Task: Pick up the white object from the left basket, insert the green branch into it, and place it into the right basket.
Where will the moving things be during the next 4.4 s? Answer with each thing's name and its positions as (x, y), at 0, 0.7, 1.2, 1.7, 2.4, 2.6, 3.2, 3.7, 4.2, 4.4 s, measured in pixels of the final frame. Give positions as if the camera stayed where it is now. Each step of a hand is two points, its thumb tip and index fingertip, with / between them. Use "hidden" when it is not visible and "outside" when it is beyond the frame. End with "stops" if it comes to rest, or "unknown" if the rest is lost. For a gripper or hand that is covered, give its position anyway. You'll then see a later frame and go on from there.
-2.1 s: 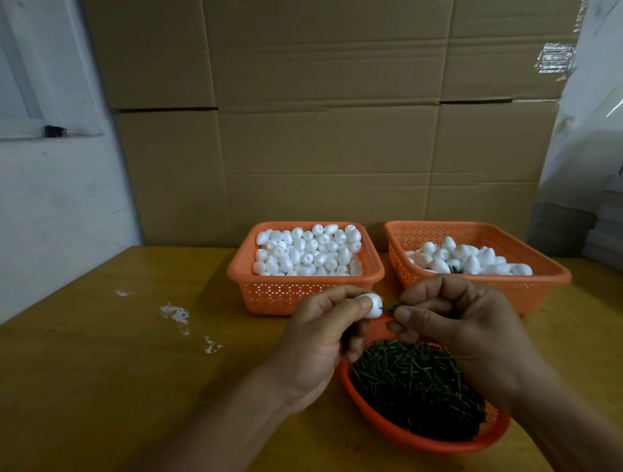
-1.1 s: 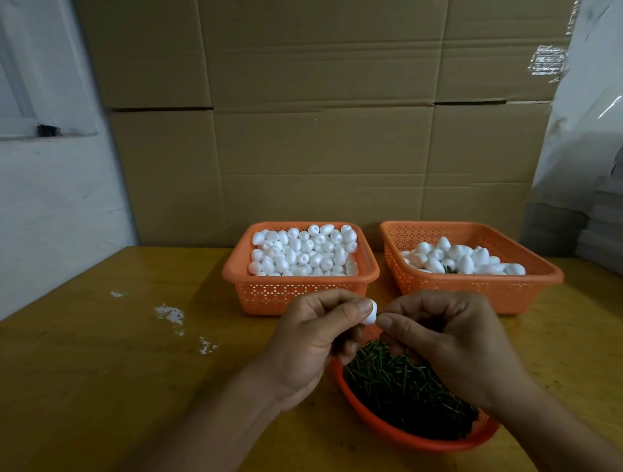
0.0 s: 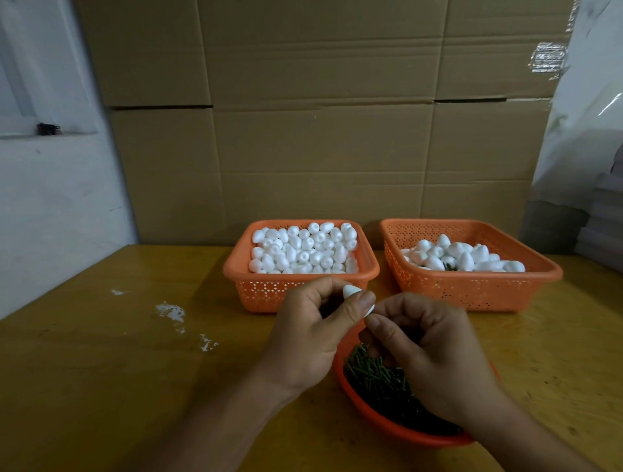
white foam egg: (358, 300) (405, 254) (482, 247) (479, 251) stops
white foam egg: hidden hidden hidden hidden hidden hidden hidden hidden (314, 244) (323, 226)
left hand: (370, 295)/(368, 308) (361, 288)/(363, 292) (365, 297)/(341, 339) (365, 312)/(351, 326) (303, 243)/(300, 254) (287, 243)/(297, 242) (310, 273)/(315, 264) (310, 280)/(303, 276) (318, 251)/(310, 243) (327, 232)/(322, 224)
right hand: (370, 321)/(364, 322) (411, 269)/(408, 279) (486, 247)/(493, 267) (487, 250)/(483, 259) (408, 301)/(403, 306) (406, 305)/(400, 308) (400, 310)/(394, 313) (396, 315)/(391, 315) (395, 315)/(390, 315) (390, 321)/(385, 316)

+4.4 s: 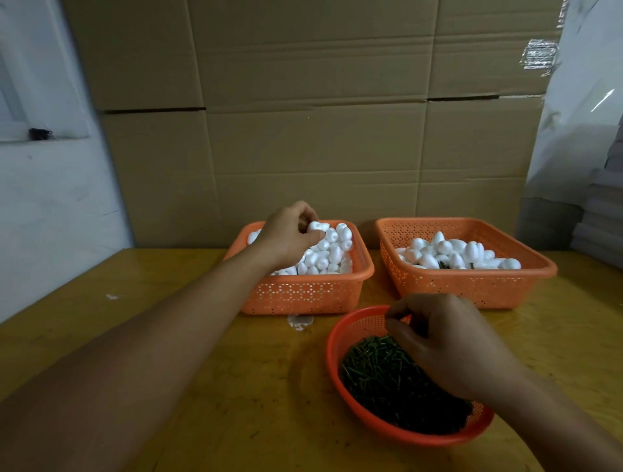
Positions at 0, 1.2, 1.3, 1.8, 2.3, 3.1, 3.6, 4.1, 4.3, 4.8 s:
white foam egg: (316, 227) (373, 316) (371, 311) (350, 306) (343, 301) (346, 304) (350, 306) (350, 304) (354, 299) (354, 292)
short green stem: hidden hidden hidden hidden (370, 306) (357, 311) (360, 312) (358, 318) hidden hidden
left hand: (321, 232)/(316, 224) (386, 323)/(389, 314) (381, 319)/(386, 310) (347, 296)/(362, 299) (344, 283)/(354, 298) (348, 287)/(353, 300) (357, 291)/(354, 301) (361, 291)/(359, 305) (358, 285)/(365, 302) (362, 288)/(370, 315)
right hand: (383, 320)/(379, 316) (380, 374)/(374, 372) (381, 373)/(377, 373) (390, 355)/(366, 346) (391, 319)/(375, 305) (372, 323)/(360, 313) (361, 322)/(363, 329) (359, 323)/(357, 327) (364, 315)/(363, 323) (363, 313)/(360, 328)

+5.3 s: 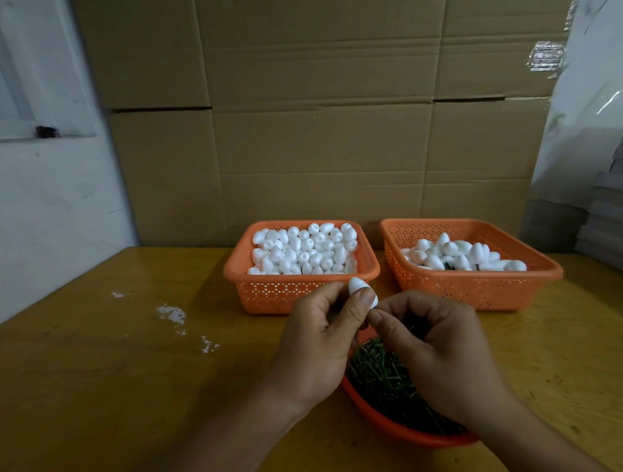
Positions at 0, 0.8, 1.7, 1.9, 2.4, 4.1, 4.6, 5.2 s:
white foam egg: (363, 292) (469, 256) (468, 261) stops
white foam egg: hidden hidden hidden hidden hidden hidden (320, 226) (358, 256)
left hand: (374, 289)/(379, 315) (390, 314)/(392, 324) (375, 310)/(370, 335) (347, 283)/(333, 311) (302, 263)/(293, 267) (306, 279)/(297, 269) (324, 225)/(319, 214) (372, 248)/(373, 244)
right hand: (372, 314)/(365, 322) (476, 271)/(477, 265) (500, 272)/(491, 252) (486, 269)/(474, 249) (431, 286)/(415, 277) (404, 307)/(385, 299) (393, 318)/(376, 308) (382, 363)/(408, 369)

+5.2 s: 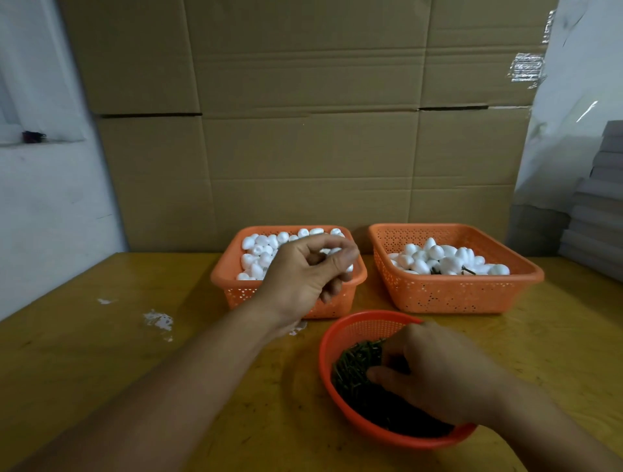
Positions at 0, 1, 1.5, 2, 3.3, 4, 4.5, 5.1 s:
white foam egg: (343, 261) (355, 309) (337, 304) (337, 305) (347, 312) (348, 312) (352, 300) (350, 296)
left hand: (356, 254)/(357, 249) (366, 305)/(381, 313) (338, 288)/(353, 296) (338, 289)/(354, 297) (352, 294)/(359, 308) (358, 300)/(358, 305) (357, 296)/(368, 302) (359, 295)/(369, 305)
right hand: (366, 366)/(392, 372) (367, 389)/(362, 382) (370, 361)/(374, 358) (381, 335)/(378, 336) (355, 335)/(358, 332) (357, 327)/(358, 329) (359, 319)/(359, 322) (363, 317)/(360, 322)

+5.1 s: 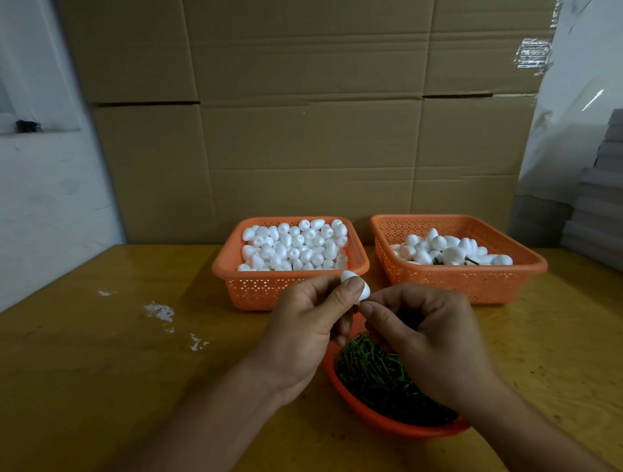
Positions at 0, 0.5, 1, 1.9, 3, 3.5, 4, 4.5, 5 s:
white foam egg: (355, 285) (355, 287) (355, 281) (439, 244) (436, 254) stops
short green stem: (362, 302) (365, 301) (368, 300) (442, 254) (440, 261) stops
left hand: (364, 284)/(373, 295) (363, 285)/(370, 301) (368, 287)/(372, 304) (365, 295)/(348, 336) (293, 228)/(296, 228) (334, 266)/(336, 258) (335, 272)/(344, 268) (329, 272)/(341, 269) (339, 238)/(342, 232)
right hand: (368, 307)/(365, 312) (363, 308)/(363, 322) (365, 305)/(362, 316) (445, 253)/(451, 263) (392, 305)/(379, 290) (386, 307)/(372, 293) (385, 307)/(371, 292) (386, 307)/(372, 293) (377, 326)/(367, 319)

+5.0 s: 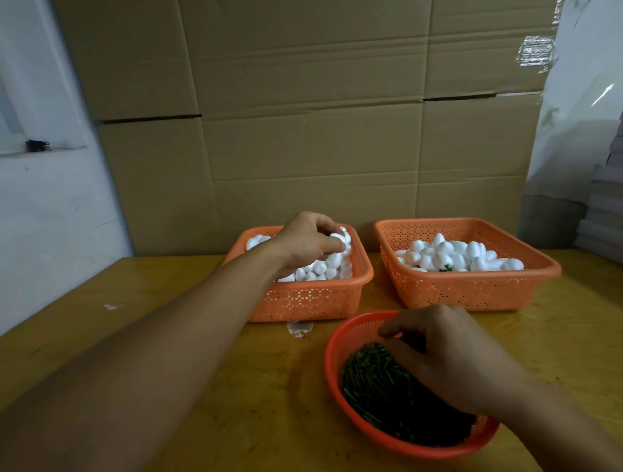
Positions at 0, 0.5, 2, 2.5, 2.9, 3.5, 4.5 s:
white foam egg: (337, 240) (359, 296) (343, 298) (350, 304) (354, 307) (348, 300) (350, 302)
short green stem: hidden hidden (379, 296) (363, 309) (365, 313) stops
left hand: (341, 246)/(344, 240) (353, 290)/(378, 277) (349, 292)/(343, 321) (352, 289)/(355, 312) (362, 300)/(360, 314) (363, 296)/(361, 313) (363, 291)/(361, 323)
right hand: (381, 339)/(371, 331) (364, 390)/(375, 363) (387, 306)/(368, 291) (375, 321)/(362, 311) (368, 323)/(366, 327) (368, 322)/(361, 324) (367, 323)/(365, 328)

